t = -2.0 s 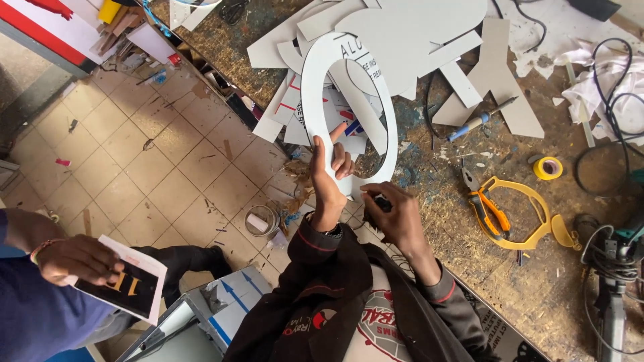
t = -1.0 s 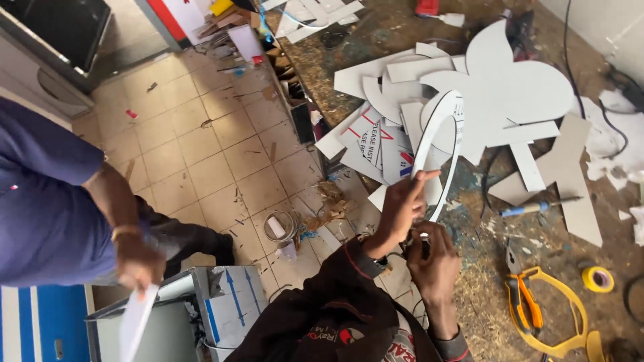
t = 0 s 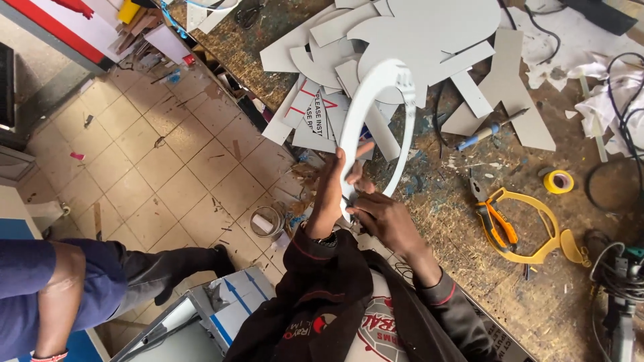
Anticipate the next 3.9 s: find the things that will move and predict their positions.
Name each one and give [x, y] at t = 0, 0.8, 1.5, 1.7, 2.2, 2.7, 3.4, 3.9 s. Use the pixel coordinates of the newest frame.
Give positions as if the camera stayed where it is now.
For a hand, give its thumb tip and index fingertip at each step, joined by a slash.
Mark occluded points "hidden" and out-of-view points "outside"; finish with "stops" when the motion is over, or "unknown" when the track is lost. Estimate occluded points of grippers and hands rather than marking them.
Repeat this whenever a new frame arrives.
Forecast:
white ring-shaped letter O cutout: [376, 139] [348, 153] [372, 166] [381, 185] [420, 181] [403, 159] [361, 133] [355, 142]
crumpled wad of black protective film: [366, 221] [463, 218] [372, 206] [377, 216] [422, 227] [442, 225] [441, 176] [429, 179]
left hand: [335, 150]/[368, 145] [299, 148]/[339, 146] [366, 159]/[360, 189] [369, 162]/[356, 189] [345, 153]/[359, 157] [324, 152]/[326, 147] [308, 155]/[307, 155] [307, 156]/[309, 166]
right hand: [350, 211]/[350, 211] [461, 186]/[467, 177] [351, 196]/[363, 195] [364, 189]/[377, 202] [434, 198]/[428, 206] [469, 196]/[462, 210] [425, 151]/[457, 137] [408, 159]/[435, 152]

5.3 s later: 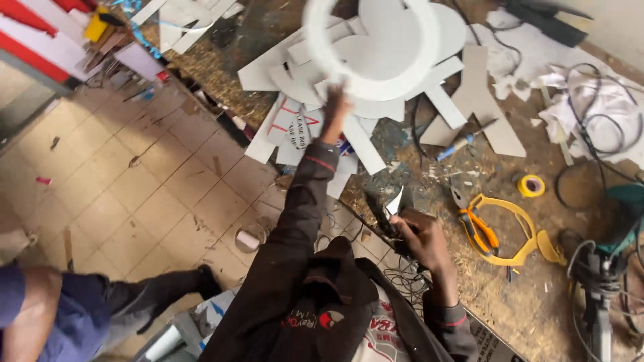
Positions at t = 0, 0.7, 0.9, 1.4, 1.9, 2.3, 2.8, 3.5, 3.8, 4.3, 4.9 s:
white ring-shaped letter O cutout: [371, 32] [411, 46] stops
white letter K cutout with red and blue print: [297, 109] [297, 109] [297, 109] [297, 109] [304, 98] [302, 96] [245, 118] [304, 64] [317, 63] [368, 59] [390, 78]
crumpled wad of black protective film: [390, 201] [376, 196] [368, 208] [393, 203] [379, 210] [389, 160] [386, 179] [376, 223] [378, 225] [373, 228] [369, 225]
left hand: [351, 99]/[349, 77] [380, 190]/[382, 196] [384, 207]/[382, 190] [344, 150]/[318, 144] [336, 142]/[325, 150] [324, 148]/[317, 140] [246, 211]/[249, 176] [305, 127]/[337, 108] [308, 127]/[347, 109] [346, 131]/[361, 128] [366, 136]/[365, 152]
right hand: [390, 221]/[402, 234] [377, 201]/[387, 168] [345, 225]/[368, 180] [376, 198]/[384, 191] [373, 185]/[371, 177] [387, 136]/[391, 146] [390, 161]/[392, 143] [356, 213]/[358, 205] [362, 210]/[359, 201] [353, 215]/[354, 210] [346, 210]/[347, 211]

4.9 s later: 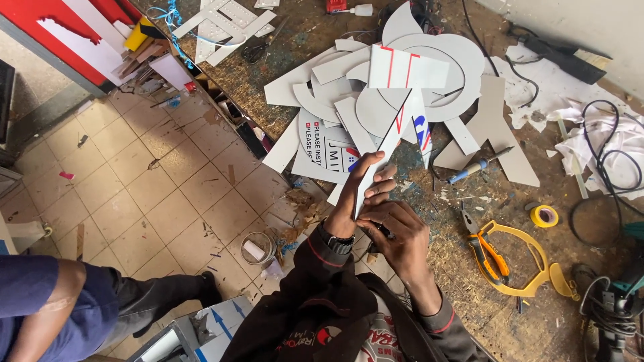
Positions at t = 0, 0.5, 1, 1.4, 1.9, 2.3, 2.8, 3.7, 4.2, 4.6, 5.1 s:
white letter K cutout with red and blue print: [409, 96] [408, 106] [415, 105] [407, 115] [413, 113] [408, 123] [406, 114] [408, 119] [409, 123] [411, 125] [405, 124]
crumpled wad of black protective film: [379, 234] [379, 238] [380, 240] [378, 242] [381, 246] stops
left hand: [381, 152]/[380, 166] [393, 161]/[399, 144] [389, 161]/[394, 171] [393, 169]/[394, 146] [392, 171]/[402, 158] [392, 174]/[396, 153] [384, 170]/[379, 187] [389, 173]/[399, 165] [390, 178]/[396, 177] [393, 174]/[404, 167] [379, 161]/[377, 183]
right hand: [358, 219]/[360, 219] [363, 221]/[363, 219] [359, 226]/[362, 224] [360, 229]/[363, 226] [362, 232]/[366, 230] [366, 231]/[368, 228] [361, 233]/[362, 231] [362, 233]/[365, 232] [361, 234]/[365, 232] [368, 227]/[370, 228] [366, 233]/[366, 230]

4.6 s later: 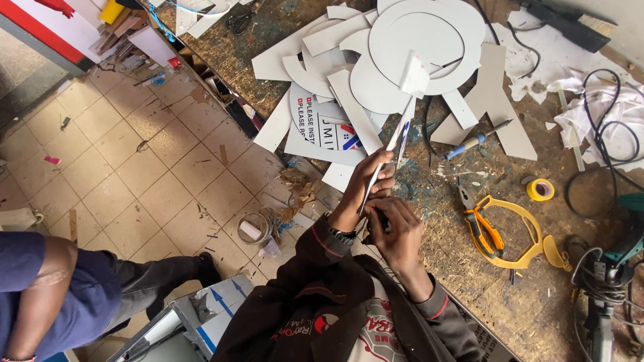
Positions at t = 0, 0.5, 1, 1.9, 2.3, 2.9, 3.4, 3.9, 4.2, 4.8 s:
white letter K cutout with red and blue print: [411, 99] [404, 97] [404, 95] [406, 99] [413, 99] [399, 99] [397, 102] [396, 98] [399, 97] [381, 94]
left hand: [391, 151]/[401, 144] [376, 138]/[373, 162] [384, 151]/[384, 166] [386, 152]/[379, 176] [391, 153]/[395, 163] [381, 149]/[379, 163] [378, 151]/[374, 172] [378, 154]/[384, 161] [380, 156]/[392, 151] [364, 150]/[364, 174]

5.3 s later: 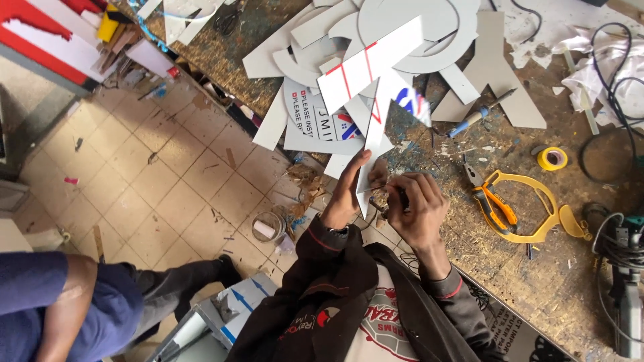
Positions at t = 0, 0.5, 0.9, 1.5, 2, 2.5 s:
white letter K cutout with red and blue print: [382, 83] [396, 116] [370, 124] [384, 133] [360, 164] [345, 154]
crumpled wad of black protective film: [399, 202] [464, 171] [501, 172] [407, 158] [377, 183] [427, 175]
left hand: [370, 150]/[380, 156] [365, 177]/[381, 175] [349, 179]/[363, 191] [353, 198]/[370, 181] [357, 181]/[358, 171] [339, 175]/[339, 183]
right hand: [390, 186]/[390, 187] [472, 146]/[465, 146] [524, 147]/[532, 134] [383, 152]/[388, 151] [368, 169]/[369, 170] [432, 155]/[436, 159]

